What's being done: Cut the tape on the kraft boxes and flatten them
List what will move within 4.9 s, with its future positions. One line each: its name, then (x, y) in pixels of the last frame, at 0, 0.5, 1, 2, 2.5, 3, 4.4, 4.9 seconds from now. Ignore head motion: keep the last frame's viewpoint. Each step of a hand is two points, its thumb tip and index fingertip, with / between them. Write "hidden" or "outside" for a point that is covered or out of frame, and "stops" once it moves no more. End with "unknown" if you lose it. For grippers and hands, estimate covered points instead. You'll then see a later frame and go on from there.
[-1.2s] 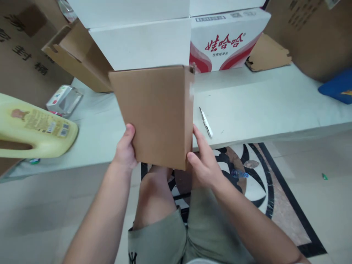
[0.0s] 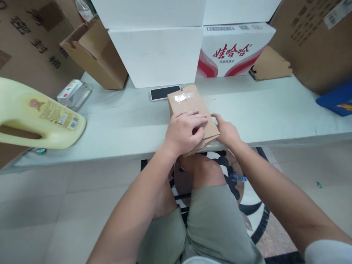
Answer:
white utility knife: (215, 120) (211, 83) (213, 90) (208, 96) (205, 97) (205, 98) (213, 97) (214, 98)
right hand: (211, 127)/(210, 118) (204, 75)/(204, 79) (197, 84)/(197, 91) (192, 90)/(192, 95) (191, 92)/(190, 97) (192, 95)/(192, 99) (194, 94)/(196, 102) (197, 95)/(198, 104)

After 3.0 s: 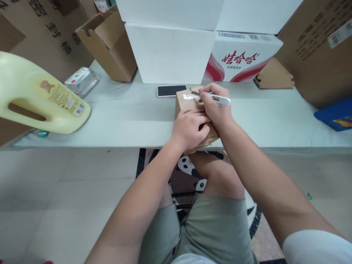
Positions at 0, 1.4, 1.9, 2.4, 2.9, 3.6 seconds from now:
small kraft cardboard box: (193, 112) (195, 111) (194, 110) (200, 115) (183, 116) (186, 114)
white utility knife: (213, 98) (221, 97) (222, 98) (245, 98) (213, 125) (217, 113)
left hand: (205, 125)/(212, 127) (206, 124)/(213, 125) (206, 125)/(214, 125) (204, 125)/(209, 114) (164, 119)/(156, 113) (166, 116)/(147, 105)
right hand: (201, 93)/(200, 97) (203, 93)/(204, 101) (205, 94)/(206, 102) (242, 88)/(238, 92) (209, 124)/(208, 121) (210, 129)/(206, 127)

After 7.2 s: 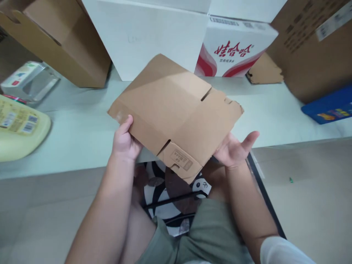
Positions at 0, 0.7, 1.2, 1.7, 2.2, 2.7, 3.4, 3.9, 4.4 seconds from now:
small kraft cardboard box: (175, 116) (324, 87) (262, 56) hidden hidden hidden hidden hidden hidden
small kraft cardboard box: (63, 44) (63, 44) (63, 44) (63, 44) (71, 44) (93, 52) (191, 122) (179, 123) (182, 129)
left hand: (134, 115)/(138, 113) (142, 113)/(162, 118) (147, 110)/(164, 119) (121, 106)/(143, 116) (75, 112)/(89, 116) (46, 121)/(60, 124) (117, 110)/(148, 116) (152, 122)/(145, 109) (153, 122)/(149, 105)
right hand: (243, 130)/(213, 129) (307, 121)/(322, 121) (248, 105)/(249, 99) (213, 114)/(213, 106) (69, 71)/(39, 49) (91, 66)/(82, 65) (217, 136)/(207, 131) (216, 137)/(230, 113) (216, 137)/(216, 120)

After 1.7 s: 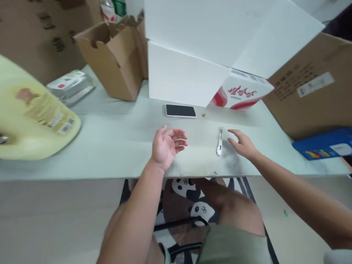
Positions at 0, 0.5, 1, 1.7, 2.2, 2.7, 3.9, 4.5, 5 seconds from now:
small kraft cardboard box: (112, 61) (120, 65) (138, 74) (211, 143) (194, 143) (197, 148) (195, 122) (205, 139) (206, 137)
left hand: (167, 123)/(182, 134) (126, 123)/(141, 128) (103, 126)/(112, 130) (183, 130)/(194, 136) (190, 140)/(188, 129) (192, 141)/(190, 126) unknown
right hand: (227, 138)/(225, 131) (122, 88)/(107, 69) (147, 88)/(141, 87) (245, 160)/(232, 154) (243, 160)/(252, 141) (241, 160)/(240, 145) (233, 172)/(234, 150) (238, 163)/(236, 154) (240, 155)/(232, 147)

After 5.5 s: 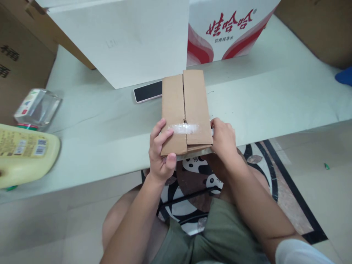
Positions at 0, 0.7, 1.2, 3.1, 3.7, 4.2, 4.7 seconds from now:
small kraft cardboard box: (186, 114) (188, 111) (187, 109) (181, 106) (171, 101) (164, 108) (172, 109)
white utility knife: hidden hidden (218, 162) hidden (225, 112) (224, 109) (224, 109)
left hand: (174, 156)/(174, 132) (187, 153)/(182, 129) (189, 154)/(183, 129) (173, 147)/(166, 124) (139, 127)/(124, 119) (129, 128)/(134, 130) (140, 127)/(144, 123)

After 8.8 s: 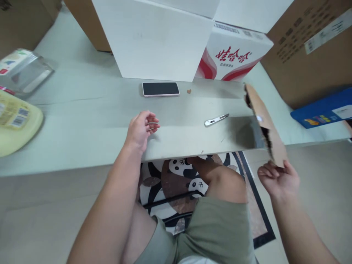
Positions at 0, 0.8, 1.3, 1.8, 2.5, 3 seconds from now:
small kraft cardboard box: (266, 126) (253, 136) (186, 168) (265, 140) (262, 63) (262, 63)
left hand: (151, 112)/(153, 117) (169, 116)/(160, 100) (166, 129)/(136, 97) (169, 128)/(152, 99) (171, 124)/(172, 121) (175, 130)/(177, 128)
right hand: (279, 159)/(280, 164) (237, 175)/(240, 175) (213, 180)/(211, 180) (281, 165)/(283, 169) (256, 120)/(259, 119) (243, 134)/(242, 127)

